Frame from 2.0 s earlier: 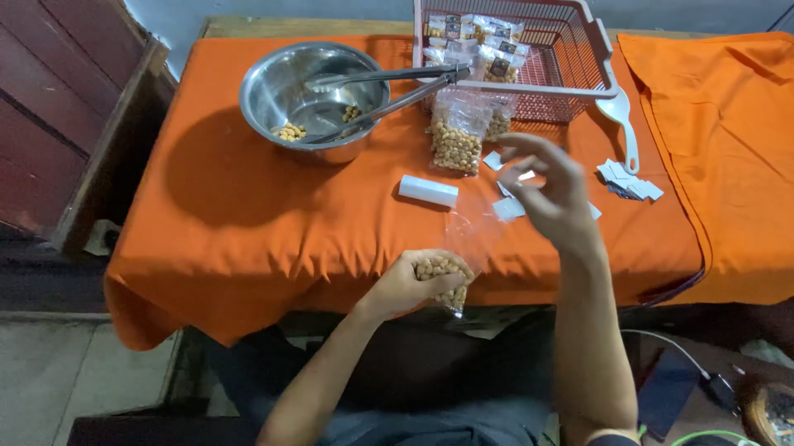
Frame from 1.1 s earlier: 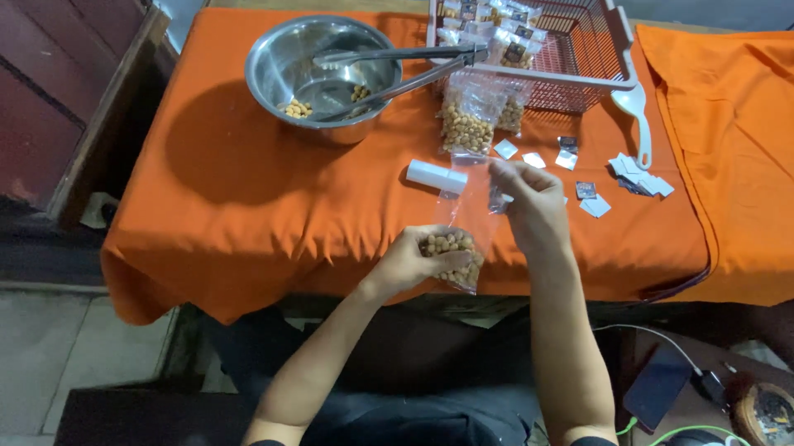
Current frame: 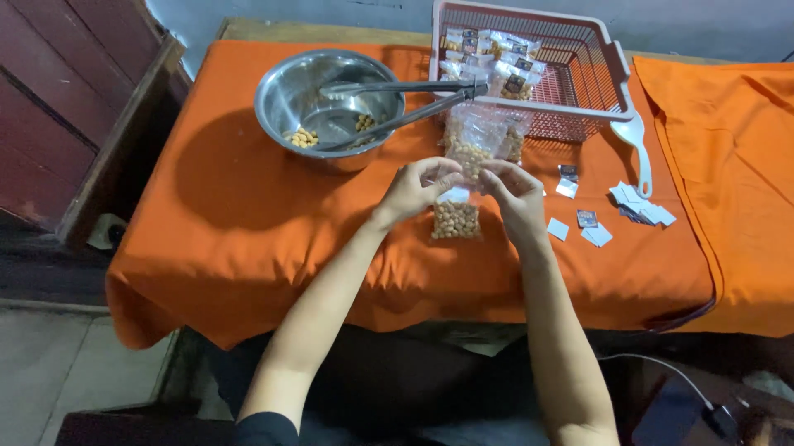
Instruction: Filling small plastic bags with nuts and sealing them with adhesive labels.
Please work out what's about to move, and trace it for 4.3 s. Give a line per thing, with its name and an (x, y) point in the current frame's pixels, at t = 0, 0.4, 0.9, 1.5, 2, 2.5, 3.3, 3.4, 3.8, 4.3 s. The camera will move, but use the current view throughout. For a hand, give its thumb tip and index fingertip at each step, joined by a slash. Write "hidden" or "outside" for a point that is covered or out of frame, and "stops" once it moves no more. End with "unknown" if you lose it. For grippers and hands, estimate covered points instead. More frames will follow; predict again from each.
white stack of empty plastic bags: (452, 195) (376, 169) (384, 168) stops
left hand: (462, 173)/(462, 166) (413, 188)/(426, 174) (464, 165)/(464, 150) (442, 165)/(448, 161) (439, 170)/(447, 173) (447, 177)/(444, 147) (452, 179)/(453, 164) (450, 185)/(451, 166) (447, 176)/(449, 163) (436, 186)/(448, 180)
right hand: (481, 171)/(480, 166) (481, 173)/(480, 170) (492, 169)/(489, 166) (481, 174)/(480, 168) (472, 181)/(475, 153) (473, 179)/(475, 156) (479, 178)/(477, 181) (480, 178)/(475, 181) (469, 183)/(468, 165) (472, 188)/(469, 179)

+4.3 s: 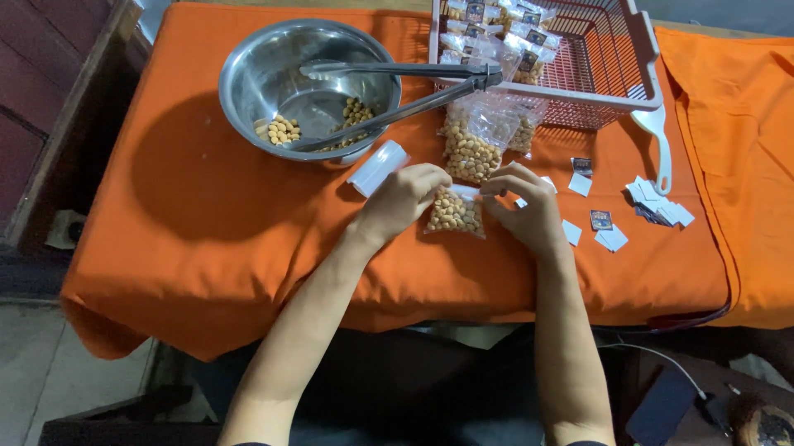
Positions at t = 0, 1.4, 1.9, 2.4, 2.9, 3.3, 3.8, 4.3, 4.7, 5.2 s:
small clear bag of nuts: (455, 212) (465, 221) (464, 221) (458, 222) (458, 219) (454, 217) (458, 216) (454, 220) (459, 226) (467, 231)
dark printed square label: (582, 165) (579, 165) (546, 188) (474, 205) (461, 202) (457, 199) (461, 203) (457, 207) (455, 208) (477, 214)
left hand: (437, 191)/(451, 185) (461, 224)/(464, 202) (463, 223)/(463, 205) (468, 233)/(467, 189) (464, 235)/(462, 190) (463, 238)/(457, 186) (459, 233)/(449, 205) (463, 232)/(451, 203) (466, 238)/(456, 189) (471, 249)/(464, 168)
right hand: (479, 197)/(476, 188) (584, 176)/(585, 168) (549, 192)/(563, 161) (481, 207)/(480, 207) (474, 196)/(473, 205) (465, 200)/(467, 208) (461, 204)/(478, 205) (469, 210)/(475, 206) (470, 199)/(473, 191) (475, 227)/(461, 205)

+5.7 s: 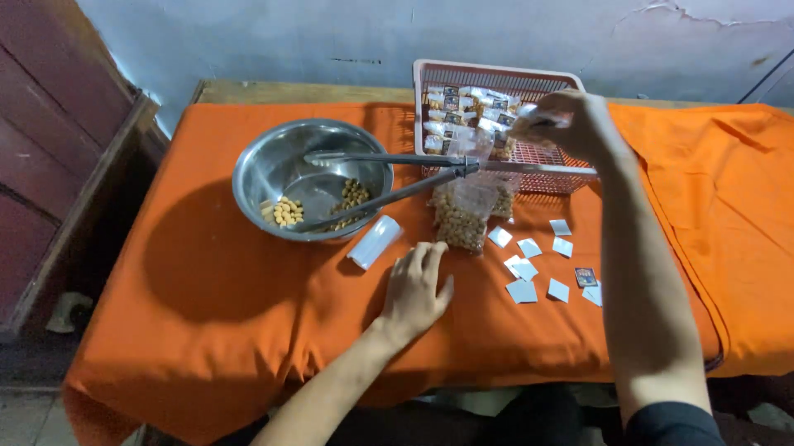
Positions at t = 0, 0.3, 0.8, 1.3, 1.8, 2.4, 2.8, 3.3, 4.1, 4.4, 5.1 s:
small clear bag of nuts: (464, 222) (464, 222) (463, 226) (463, 254) (470, 283) (476, 284) (455, 282) (448, 261) (452, 269) stops
dark printed square label: (484, 218) (491, 186) (502, 141) stops
left hand: (449, 277)/(447, 250) (447, 278)/(447, 251) (458, 266)/(444, 238) (494, 272)/(482, 261) (488, 286)/(487, 279) (493, 294)/(493, 289) (473, 250)/(476, 244) (461, 233)/(466, 228) (469, 239)/(473, 234) stops
right hand: (532, 133)/(536, 106) (494, 152)/(493, 126) (477, 210)/(479, 198) (477, 244)/(468, 189) (468, 271)/(458, 218) (532, 176)/(525, 177) (536, 192)/(519, 190) (448, 275)/(427, 269) (525, 294)/(529, 269) (524, 271)/(526, 254) (558, 270)/(548, 250)

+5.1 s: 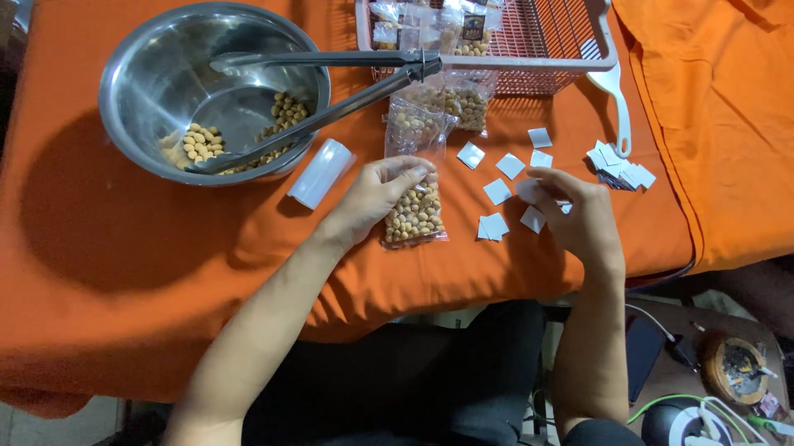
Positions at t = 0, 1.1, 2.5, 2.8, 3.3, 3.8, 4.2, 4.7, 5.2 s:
right hand: (538, 194)/(527, 172) (492, 148)/(483, 139) (565, 206)/(569, 181) (564, 205)/(575, 176) (565, 206)/(575, 180) (568, 205)/(571, 175) (568, 205)/(558, 182) (567, 206)/(559, 181) (567, 204)/(565, 189)

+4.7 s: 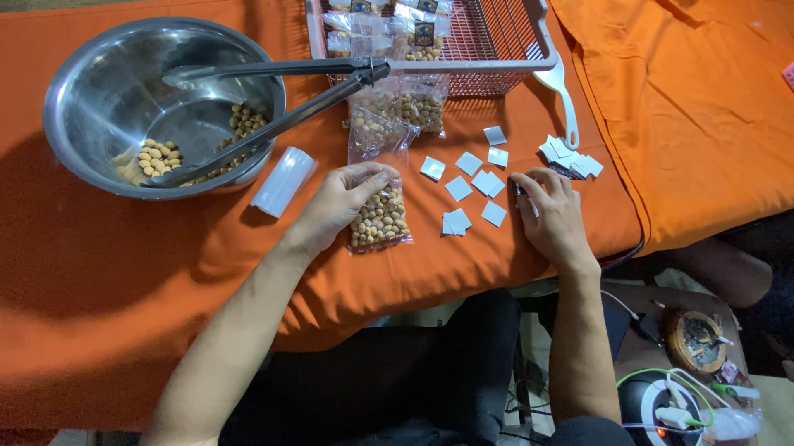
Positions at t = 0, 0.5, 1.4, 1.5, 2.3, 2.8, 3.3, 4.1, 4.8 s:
dark printed square label: (519, 190) (521, 190) (522, 187) (527, 189) (525, 178) (430, 103) (422, 114) (407, 111) (403, 123)
left hand: (391, 178)/(400, 176) (390, 178)/(401, 179) (391, 179)/(401, 175) (389, 180)/(399, 176) (360, 154)/(371, 142) (355, 150)/(358, 132) (352, 157)/(347, 133) (355, 175)/(372, 175) (369, 172)/(365, 144)
right hand: (523, 199)/(514, 175) (523, 196)/(519, 182) (520, 200)/(513, 165) (524, 199)/(513, 168) (525, 182)/(529, 171) (441, 110)/(438, 99) (433, 125)/(419, 110) (405, 153)/(406, 94) (398, 167)/(398, 107)

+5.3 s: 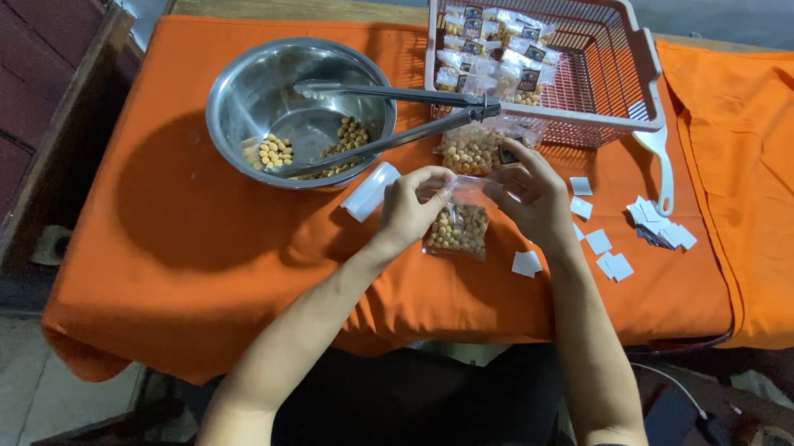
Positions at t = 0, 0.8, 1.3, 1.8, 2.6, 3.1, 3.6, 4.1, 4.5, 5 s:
dark printed square label: (509, 154) (491, 168) (497, 164) (498, 164) (485, 181) (498, 186) (495, 188) (505, 189) (498, 199) (471, 212)
left hand: (451, 187)/(454, 174) (448, 200)/(462, 197) (452, 198)/(457, 170) (452, 192)/(466, 190) (457, 226)/(450, 207) (459, 228)/(453, 208) (461, 229)/(455, 207) (461, 229)/(453, 209) (463, 232)/(462, 208) (463, 235)/(463, 211)
right hand: (490, 188)/(511, 140) (487, 193)/(489, 155) (482, 205)/(495, 149) (491, 198)/(495, 154) (490, 214)/(479, 168) (502, 192)/(502, 152) (497, 193)/(494, 172) (504, 198)/(506, 180) (499, 196)/(498, 180) (471, 209)/(477, 193)

